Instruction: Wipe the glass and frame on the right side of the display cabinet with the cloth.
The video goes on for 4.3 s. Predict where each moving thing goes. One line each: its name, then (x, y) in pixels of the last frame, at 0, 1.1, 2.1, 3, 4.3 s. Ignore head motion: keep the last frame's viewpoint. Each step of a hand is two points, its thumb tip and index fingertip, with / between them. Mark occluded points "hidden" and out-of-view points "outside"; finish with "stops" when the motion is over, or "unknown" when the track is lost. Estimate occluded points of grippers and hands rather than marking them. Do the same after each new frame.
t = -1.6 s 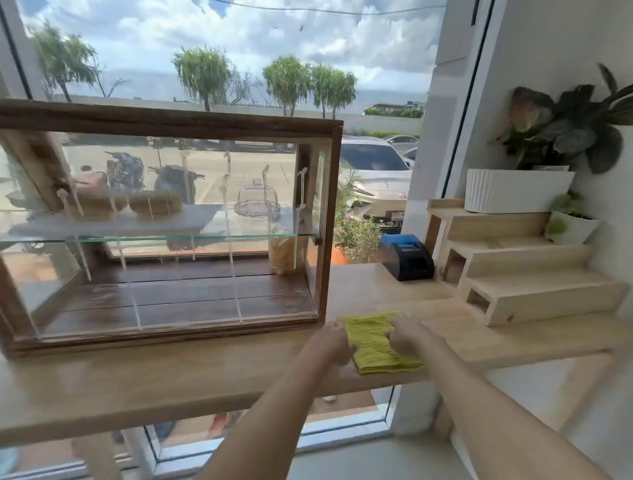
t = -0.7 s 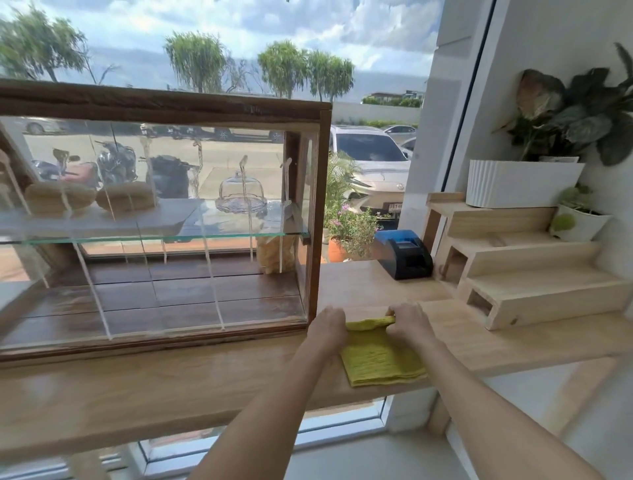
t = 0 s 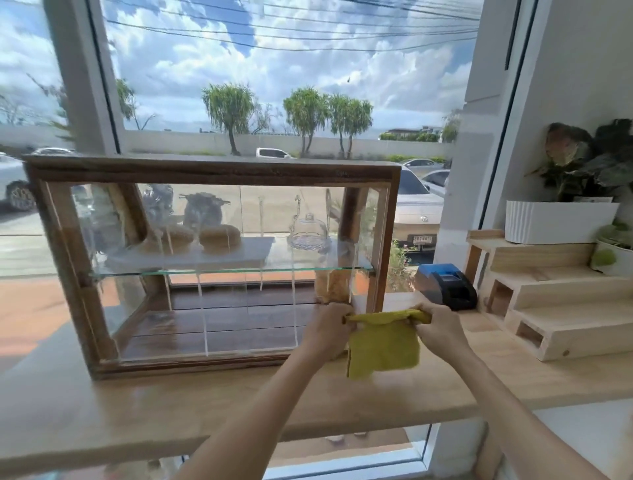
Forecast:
yellow cloth: (384, 342) (337, 231) (345, 227) (354, 229) (340, 324)
left hand: (359, 323)/(354, 327) (315, 201)/(314, 196) (311, 185)/(304, 158) (318, 183)/(301, 149) (322, 186)/(300, 158)
right hand: (414, 323)/(404, 319) (366, 214)/(380, 203) (320, 211)/(369, 197) (338, 227)/(339, 193) (333, 328)/(313, 319)

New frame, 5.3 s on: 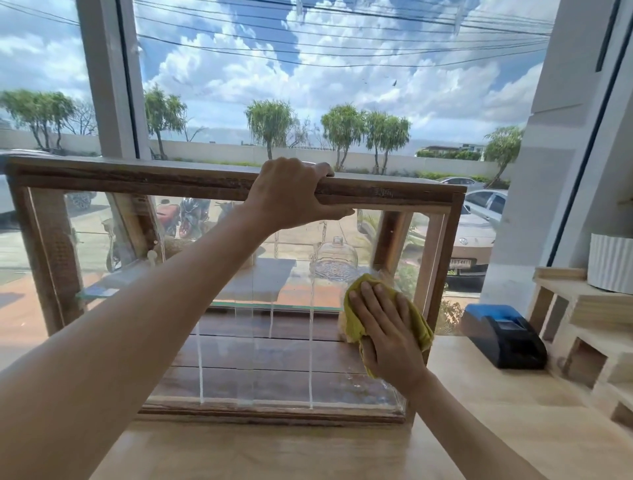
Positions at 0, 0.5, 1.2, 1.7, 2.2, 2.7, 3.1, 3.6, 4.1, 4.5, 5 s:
yellow cloth: (386, 323) (368, 373) (385, 263) (356, 252) (327, 287) (330, 381) (339, 320) (345, 257) (301, 244) (284, 258) (273, 302)
left hand: (353, 204)/(331, 164) (354, 205)/(333, 168) (282, 205)/(258, 170) (279, 204)/(251, 168) (281, 202)/(251, 169) (278, 206)/(256, 167) (282, 208)/(252, 167) (255, 204)/(231, 164) (254, 204)/(228, 162) (254, 207)/(229, 163) (294, 207)/(270, 169)
right hand: (366, 321)/(356, 287) (354, 377)/(333, 357) (371, 264)/(369, 229) (337, 259)/(325, 220) (312, 305)/(288, 272) (327, 394)/(295, 374) (334, 323)/(307, 303) (334, 272)/(315, 233) (292, 259)/(262, 223) (276, 275)/(247, 239) (272, 318)/(239, 287)

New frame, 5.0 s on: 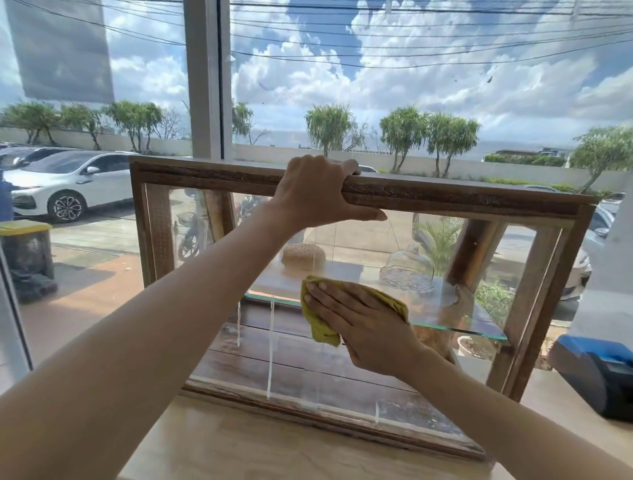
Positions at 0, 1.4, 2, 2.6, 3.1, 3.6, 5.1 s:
yellow cloth: (348, 309) (348, 332) (351, 395) (405, 325) (393, 414) (351, 308) (447, 430)
right hand: (346, 325)/(315, 289) (350, 348)/(316, 314) (341, 399)/(319, 384) (404, 336)/(371, 307) (385, 422)/(357, 397) (355, 311)/(321, 294) (442, 438)/(410, 416)

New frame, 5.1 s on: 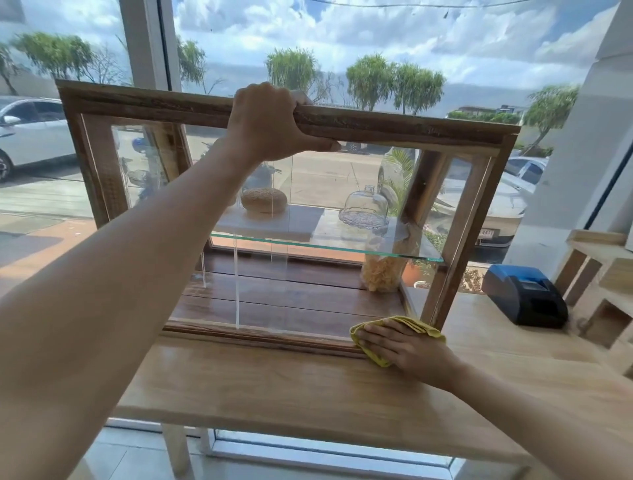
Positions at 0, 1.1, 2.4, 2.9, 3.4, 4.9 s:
yellow cloth: (394, 338) (439, 279) (394, 382) (369, 383) (396, 355) (310, 345)
left hand: (344, 146)/(311, 109) (374, 151)/(337, 113) stops
right hand: (389, 345)/(364, 331) (433, 289)/(415, 259) (368, 418)/(384, 370) (382, 378)/(384, 332) (394, 364)/(406, 326) (312, 356)/(289, 341)

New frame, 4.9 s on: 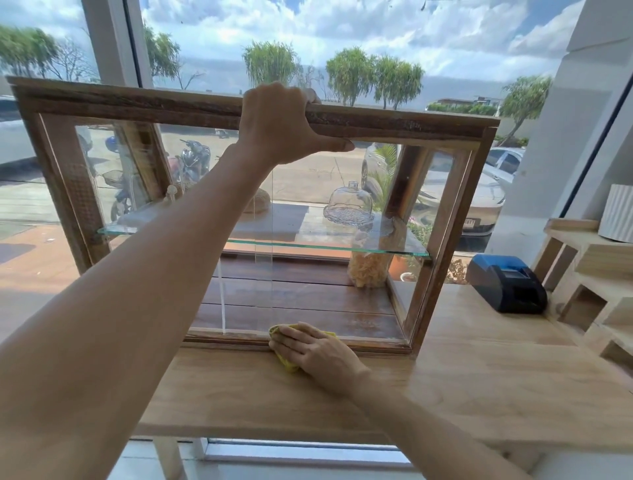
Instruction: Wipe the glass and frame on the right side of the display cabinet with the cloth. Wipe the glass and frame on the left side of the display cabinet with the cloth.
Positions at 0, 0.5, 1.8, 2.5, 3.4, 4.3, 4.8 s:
yellow cloth: (299, 346) (354, 350) (406, 355) (349, 274) (254, 198) (231, 261) (240, 331)
left hand: (356, 147)/(314, 105) (356, 146)/(314, 106) (356, 148)/(312, 106) (338, 145)/(309, 107) (151, 123)/(147, 83) (142, 127)/(156, 90) (143, 127)/(150, 94)
right hand: (302, 357)/(278, 343) (363, 362)/(337, 338) (418, 374)/(405, 340) (357, 274)/(363, 235) (239, 198)/(255, 153) (228, 262)/(207, 229) (240, 337)/(214, 309)

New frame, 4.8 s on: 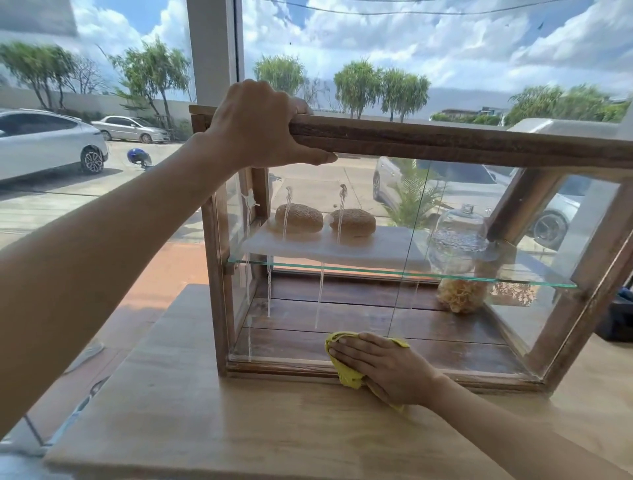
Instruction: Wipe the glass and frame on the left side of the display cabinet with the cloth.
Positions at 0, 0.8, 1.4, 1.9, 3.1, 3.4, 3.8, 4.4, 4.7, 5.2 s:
yellow cloth: (366, 366) (393, 220) (360, 222) (345, 290) (362, 235) (340, 300) (332, 367) (328, 379) (329, 345) (353, 201)
left hand: (341, 158)/(308, 120) (338, 155)/(310, 116) (337, 151)/(311, 116) (337, 151)/(313, 118) (340, 152)/(311, 116) (340, 150)/(313, 118) (343, 151)/(309, 118) (341, 154)/(310, 117) (326, 158)/(296, 116) (276, 145)/(251, 106)
right hand: (364, 372)/(335, 341) (390, 224)/(369, 188) (351, 226)/(322, 191) (339, 293)/(309, 266) (355, 239)/(320, 210) (343, 307)/(307, 283) (341, 389)/(305, 362) (335, 393)/(299, 371) (334, 349)/(300, 339) (345, 217)/(321, 179)

